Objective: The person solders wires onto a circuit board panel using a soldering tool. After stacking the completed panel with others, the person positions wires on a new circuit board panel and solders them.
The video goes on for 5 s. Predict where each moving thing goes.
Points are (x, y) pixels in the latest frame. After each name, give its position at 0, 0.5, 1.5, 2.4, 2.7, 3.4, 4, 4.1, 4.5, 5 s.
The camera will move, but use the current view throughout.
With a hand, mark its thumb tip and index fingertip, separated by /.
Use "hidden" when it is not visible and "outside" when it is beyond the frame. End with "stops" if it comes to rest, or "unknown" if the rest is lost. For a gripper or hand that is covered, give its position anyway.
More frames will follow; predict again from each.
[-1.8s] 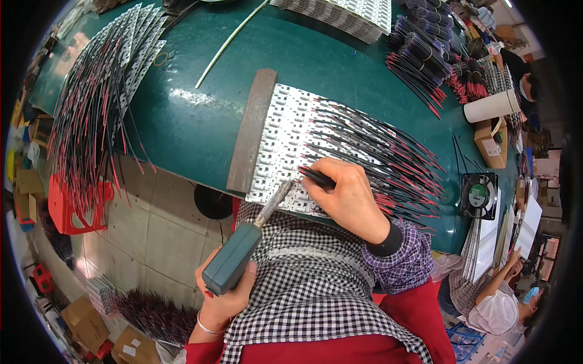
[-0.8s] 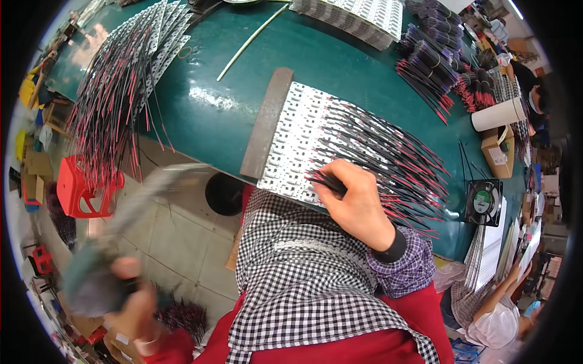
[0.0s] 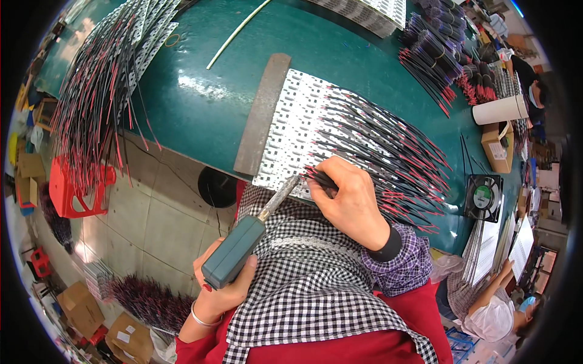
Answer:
dark green soldering gun: (240, 243) (237, 247) (220, 253) (230, 255) (237, 253) (237, 255) (195, 240) (179, 217) (197, 143) (226, 141)
bunch of black wires with red tips: (323, 179) (324, 177) (340, 190) (325, 191) (322, 189) (321, 189) (322, 188) (348, 177) (342, 81) (328, 88)
left hand: (251, 260)/(246, 248) (248, 262)/(243, 249) (244, 272)/(235, 253) (246, 269)/(239, 255) (248, 269)/(242, 256) (247, 269)/(240, 257) (225, 263)/(204, 232) (213, 250)/(194, 211) (219, 179)/(203, 140) (236, 174)/(226, 140)
right hand: (314, 183)/(321, 178) (314, 182)/(321, 176) (329, 192)/(329, 179) (315, 193)/(317, 183) (314, 194)/(318, 187) (314, 196)/(318, 187) (329, 197)/(325, 186) (361, 189)/(354, 175) (333, 87)/(336, 80) (319, 92)/(325, 92)

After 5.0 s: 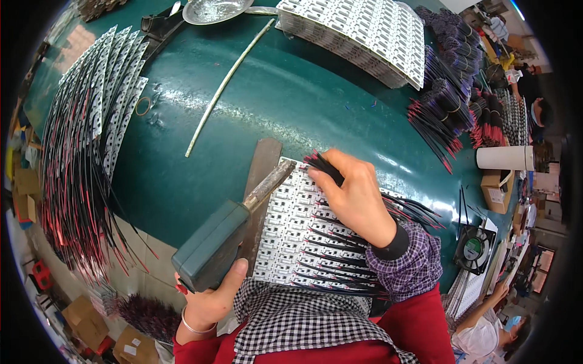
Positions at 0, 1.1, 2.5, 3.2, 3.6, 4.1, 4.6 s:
dark green soldering gun: (221, 233) (226, 240) (219, 246) (226, 246) (230, 246) (210, 254) (213, 256)
bunch of black wires with red tips: (326, 167) (326, 168) (324, 184) (322, 183) (324, 174) (323, 178) (326, 197)
left hand: (235, 265)/(221, 234) (243, 269)/(233, 248) (237, 274)/(224, 250) (244, 273)/(234, 258) (243, 272)/(236, 255) (231, 279)/(221, 260) (233, 280)/(221, 256)
right hand: (315, 173)/(322, 170) (313, 171)/(320, 173) (310, 187)/(320, 182) (311, 185)/(320, 184) (312, 180)/(319, 180) (312, 183)/(319, 179) (314, 200)/(319, 192)

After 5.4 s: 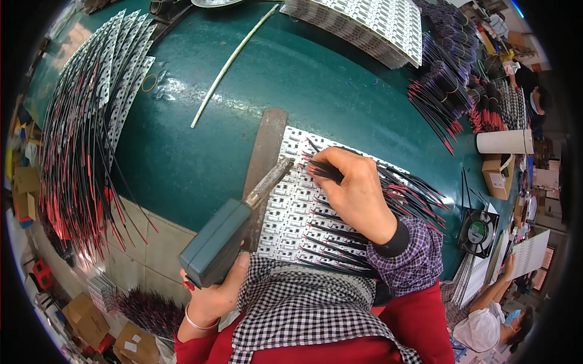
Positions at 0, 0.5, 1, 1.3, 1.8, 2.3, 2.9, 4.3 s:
dark green soldering gun: (224, 231) (234, 230) (229, 233) (234, 233) (206, 242) (221, 243) (224, 242) (230, 243)
bunch of black wires with red tips: (325, 170) (324, 169) (327, 162) (325, 163) (347, 169) (322, 181) stops
left hand: (243, 255)/(235, 238) (246, 256)/(240, 244) (245, 256)/(238, 243) (246, 259)/(239, 248) (230, 266)/(215, 240) (237, 268)/(226, 245) (242, 266)/(232, 246) (244, 268)/(237, 254)
right hand: (317, 177)/(319, 166) (314, 169)/(320, 164) (314, 169)/(323, 165) (313, 170)/(322, 165) (335, 174)/(332, 161) (311, 186)/(316, 177) (317, 184)/(317, 177) (315, 182)/(318, 174)

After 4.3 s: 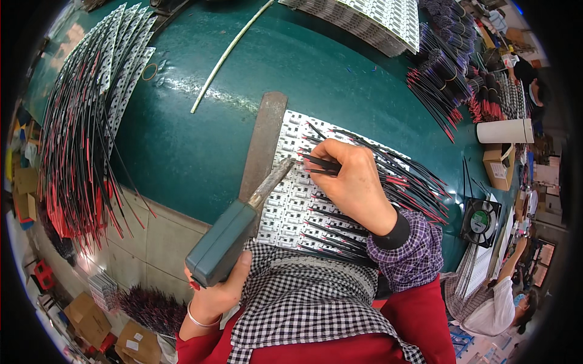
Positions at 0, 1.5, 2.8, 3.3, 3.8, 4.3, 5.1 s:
dark green soldering gun: (230, 231) (224, 232) (227, 241) (218, 243) (229, 242) (209, 247) (224, 250)
bunch of black wires with red tips: (323, 166) (322, 160) (319, 182) (319, 179) (321, 176) (350, 184) (323, 194)
left hand: (243, 257)/(236, 242) (240, 258)/(232, 243) (243, 263)/(234, 248) (239, 264)/(231, 250) (244, 266)/(238, 256) (232, 269)/(215, 245) (239, 273)/(229, 254)
right hand: (315, 168)/(318, 160) (310, 166)/(316, 160) (310, 183)/(314, 176) (310, 178)/(315, 172) (306, 176)/(316, 171) (321, 182)/(319, 169) (310, 190)/(311, 185)

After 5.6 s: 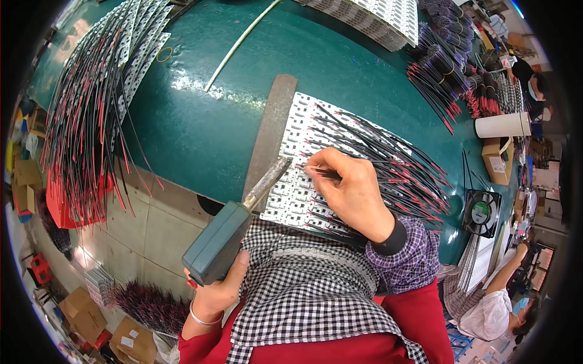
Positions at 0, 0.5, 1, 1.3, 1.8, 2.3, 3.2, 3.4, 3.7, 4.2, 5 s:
dark green soldering gun: (224, 232) (233, 231) (229, 233) (232, 235) (214, 240) (220, 242) (230, 242) (224, 245) (228, 245) (213, 251) (220, 251)
bunch of black wires with red tips: (328, 173) (327, 172) (328, 169) (326, 169) (352, 176) (323, 181) (320, 179) (320, 179) (322, 175) (321, 177) (319, 196)
left hand: (241, 255)/(232, 236) (248, 253)/(242, 244) (242, 257)/(234, 240) (244, 259)/(238, 244) (236, 262)/(222, 239) (237, 265)/(227, 245) (245, 263)/(239, 249) (241, 265)/(232, 249) (241, 265)/(233, 247) (236, 270)/(230, 256) (237, 272)/(226, 251)
right hand: (316, 170)/(313, 165) (312, 169)/(315, 165) (311, 168)/(314, 162) (310, 170)/(314, 164) (330, 174)/(322, 160) (310, 182)/(311, 176) (308, 180)/(313, 177) (309, 180)/(314, 177) (310, 179)/(314, 174) (310, 181)/(314, 176) (304, 193)/(307, 191)

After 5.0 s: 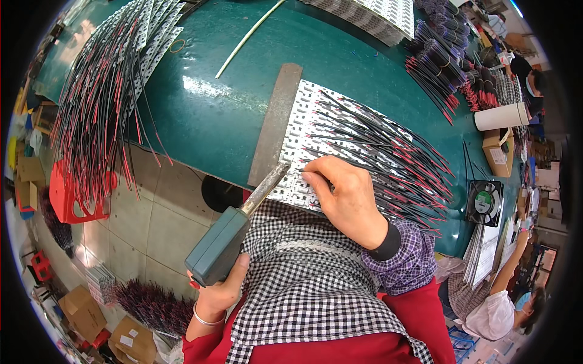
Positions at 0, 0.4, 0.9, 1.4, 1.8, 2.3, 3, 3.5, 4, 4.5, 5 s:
dark green soldering gun: (224, 237) (233, 236) (225, 241) (233, 239) (199, 238) (201, 229) (206, 234) (211, 245) (229, 252) (235, 248) (229, 252)
few black wires with red tips: hidden hidden hidden hidden hidden (414, 79) (416, 79) (334, 190) (319, 190) stops
left hand: (240, 258)/(230, 236) (247, 261)/(237, 240) (245, 262)/(234, 242) (247, 262)/(238, 243) (229, 256)/(207, 228) (230, 248)/(206, 218) (231, 254)/(209, 227) (233, 264)/(213, 239) (243, 270)/(232, 249) (250, 263)/(243, 251) (246, 269)/(237, 251)
right hand: (309, 176)/(312, 174) (310, 175)/(314, 176) (311, 173)/(315, 175) (309, 173)/(312, 173) (324, 177)/(323, 171) (415, 84)/(417, 80) (427, 85)/(427, 79) (321, 195)/(324, 187) (310, 192)/(311, 187) stops

